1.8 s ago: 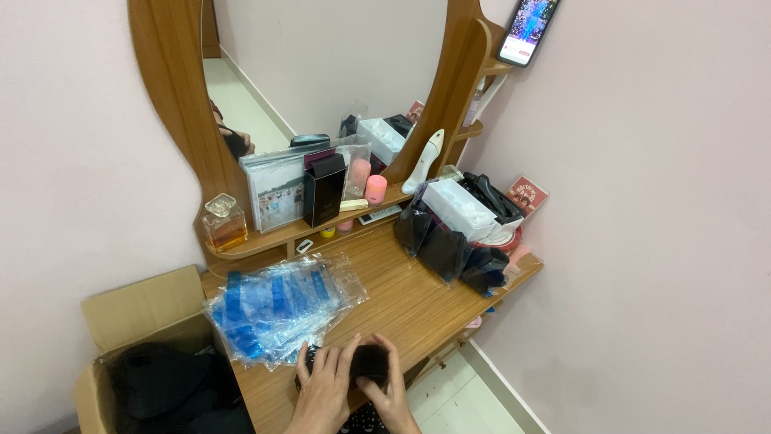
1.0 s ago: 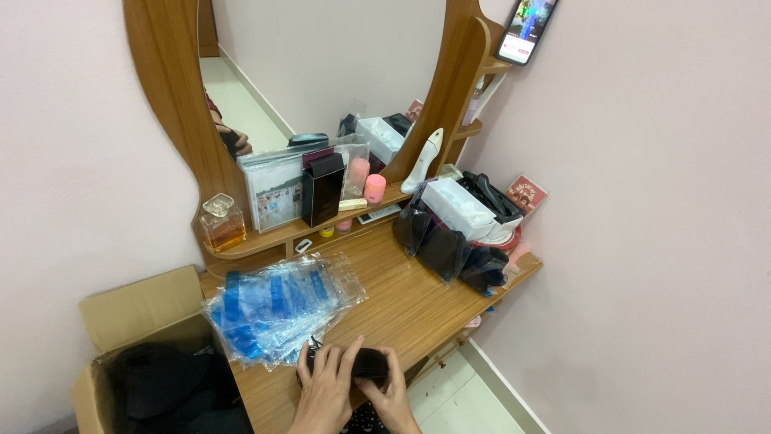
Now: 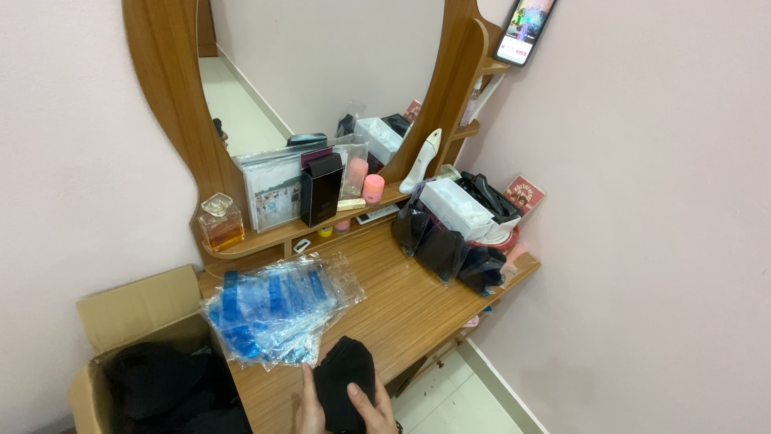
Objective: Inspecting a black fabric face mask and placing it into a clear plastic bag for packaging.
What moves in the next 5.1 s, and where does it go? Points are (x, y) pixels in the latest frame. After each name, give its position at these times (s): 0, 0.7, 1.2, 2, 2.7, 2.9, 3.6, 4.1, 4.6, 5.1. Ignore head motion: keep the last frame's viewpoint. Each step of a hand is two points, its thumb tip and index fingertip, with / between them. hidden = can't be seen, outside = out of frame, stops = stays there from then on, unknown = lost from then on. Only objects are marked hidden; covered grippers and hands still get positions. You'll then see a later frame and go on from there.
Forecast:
stack of black face masks: (345, 381) (376, 373) (382, 369) (395, 362) (370, 375) (374, 368) (366, 364) (368, 393) (339, 391) (391, 329)
clear plastic bag with blue strip: (283, 309) (282, 309) (280, 307) (307, 351) (339, 343) (348, 346) (354, 367) (366, 397) (345, 382) (390, 329)
left hand: (303, 364)/(302, 365) (295, 332)/(279, 303) (283, 334)/(288, 305) (335, 369)/(330, 355) (347, 393)/(354, 369) (360, 396)/(366, 376) (364, 395)/(356, 372) (347, 397)/(350, 368) (307, 394)/(330, 373) (319, 373)/(320, 348)
right hand: (351, 382)/(357, 353) (390, 365)/(389, 358) (394, 366)/(393, 361) (396, 369)/(403, 364) (366, 378)/(372, 371) (373, 366)/(376, 366) (380, 366)/(377, 358) (371, 388)/(362, 382) (380, 415)/(422, 350) (392, 354)/(411, 324)

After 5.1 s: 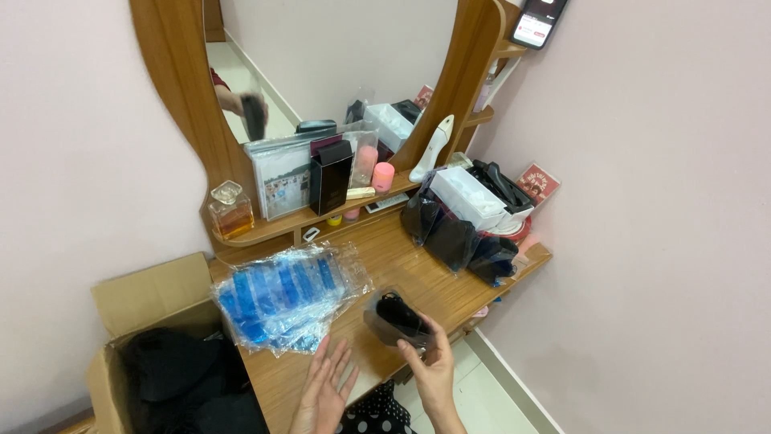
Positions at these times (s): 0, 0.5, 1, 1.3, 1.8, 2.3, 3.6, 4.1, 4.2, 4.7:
stack of black face masks: (400, 322) (417, 224) (403, 210) (404, 210) stops
clear plastic bag with blue strip: (399, 321) (417, 219) (404, 207) (405, 206) (409, 212) stops
stack of black face masks: hidden hidden hidden hidden (223, 384) (223, 384) outside (332, 352) (342, 350) (355, 343)
left hand: (327, 360)/(328, 335) (332, 374)/(334, 352) (323, 375)/(335, 351) (331, 375)/(337, 351) (318, 380)/(331, 372) (166, 351)/(159, 335) (248, 430)/(224, 379) (354, 369)/(338, 339) (354, 370)/(341, 333) (349, 374)/(343, 317)
right hand: (400, 343)/(419, 313) (416, 236)/(432, 226) (396, 231)/(427, 223) (402, 239)/(420, 235) (397, 279)/(398, 277) (389, 306)/(386, 303) (377, 320)/(373, 318) (357, 370)/(348, 330) (358, 362)/(354, 336) (358, 371)/(362, 326)

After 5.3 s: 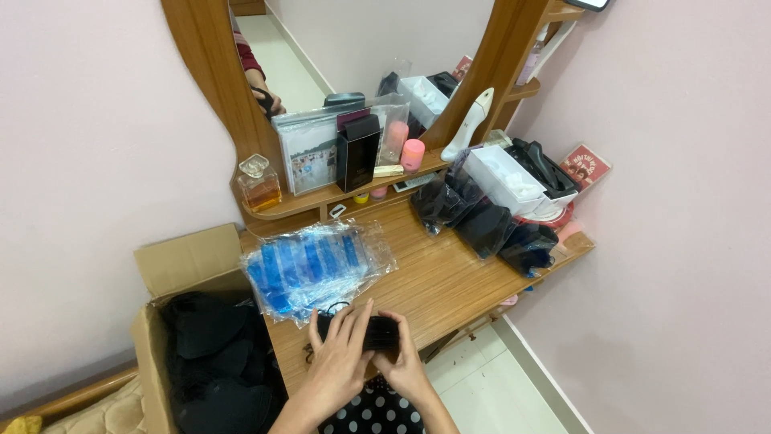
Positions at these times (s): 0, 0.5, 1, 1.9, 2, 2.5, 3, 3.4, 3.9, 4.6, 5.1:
stack of black face masks: (366, 333) (365, 331) (354, 322) (344, 326) (346, 327) (343, 329) (340, 328) (335, 329) (331, 326) (334, 327) (338, 327)
black fabric face mask: hidden hidden hidden hidden hidden hidden (358, 320) (390, 308) (404, 304) stops
left hand: (369, 358)/(370, 302) (365, 353)/(360, 301) (358, 328)/(363, 320) (360, 335)/(362, 326) (360, 335)/(362, 326) (356, 335)/(358, 324) (357, 332)/(351, 319) (352, 334)/(341, 321) (342, 332)/(340, 320) (348, 334)/(342, 322) (356, 338)/(346, 324)
right hand: (375, 355)/(378, 314) (372, 341)/(381, 312) (372, 324)/(376, 305) (376, 325)/(382, 300) (379, 325)/(380, 305) (378, 324)/(379, 306) (382, 328)/(382, 332) (413, 314)/(411, 308) (423, 310)/(425, 302) (420, 314)/(428, 299) (372, 334)/(385, 306)

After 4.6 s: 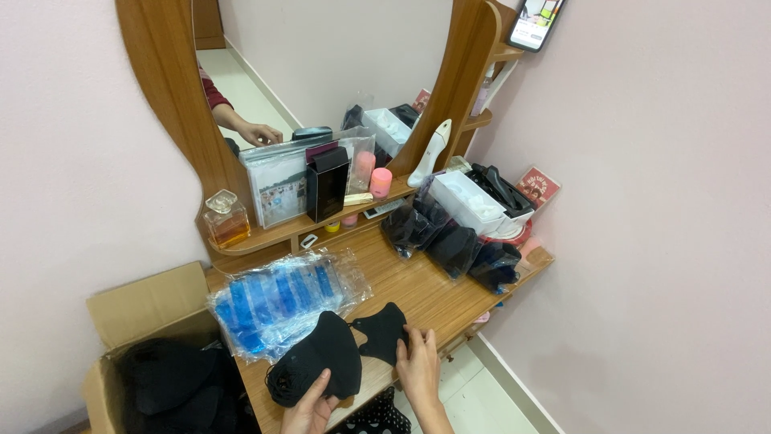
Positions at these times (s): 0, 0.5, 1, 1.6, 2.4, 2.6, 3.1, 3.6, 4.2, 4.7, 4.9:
black fabric face mask: hidden hidden (339, 344) (363, 338) (380, 330) stops
right hand: (399, 340)/(406, 325) (353, 366)/(364, 335) (342, 376)/(343, 367) (384, 351)/(380, 344) (395, 339)/(405, 319) (394, 338)/(404, 322) (394, 340)/(398, 328) (353, 367)/(362, 337) (349, 370)/(350, 360) (352, 365)/(349, 360) (370, 355)/(368, 347)

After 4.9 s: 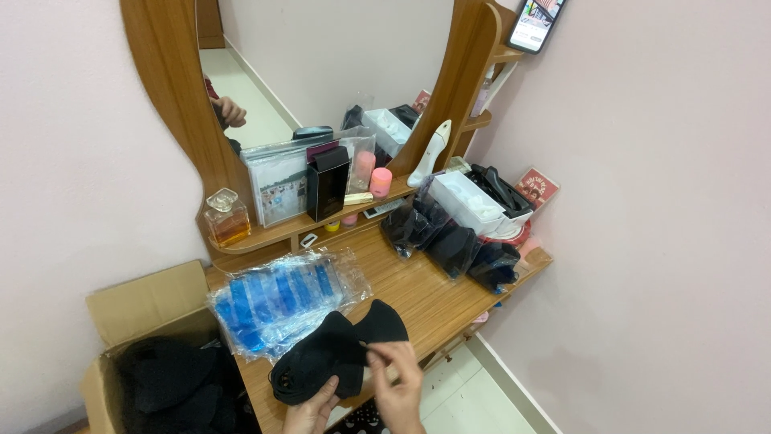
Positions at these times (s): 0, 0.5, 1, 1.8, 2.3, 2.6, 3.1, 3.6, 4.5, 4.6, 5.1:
black fabric face mask: (342, 341) (381, 326) (381, 329) (379, 328) (383, 329) (383, 329) (383, 329) (383, 329) hidden hidden hidden
black fabric face mask: hidden hidden hidden hidden hidden hidden (337, 342) (339, 342) (380, 329) stops
right hand: (371, 353)/(369, 345) (399, 331)/(401, 324) (395, 337)/(409, 320) (401, 336)/(401, 328) (352, 364)/(362, 335) (344, 375)/(362, 337) (343, 374)/(341, 359) (358, 365)/(356, 357) (396, 341)/(404, 327) stops

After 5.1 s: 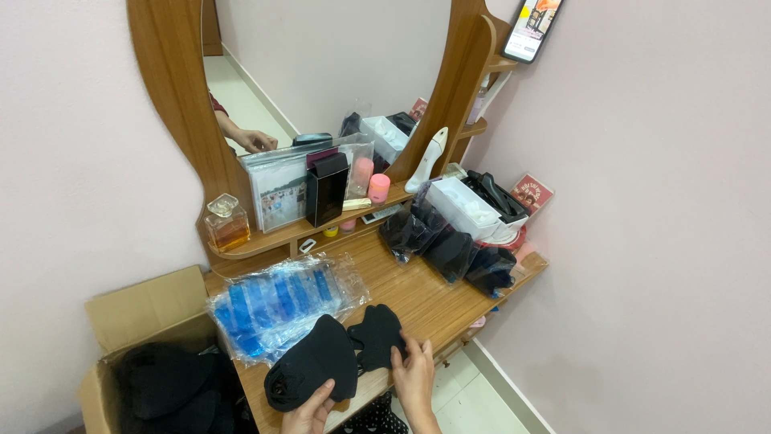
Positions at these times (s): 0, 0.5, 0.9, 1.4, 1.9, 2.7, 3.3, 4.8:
black fabric face mask: hidden hidden hidden hidden (338, 349) (384, 334) stops
right hand: (394, 347)/(401, 331) (394, 347)/(398, 333) (376, 358)/(378, 339) (347, 384)/(356, 351) (357, 375)/(354, 373) (401, 345)/(400, 339) (398, 345)/(402, 335) (363, 366)/(368, 341)

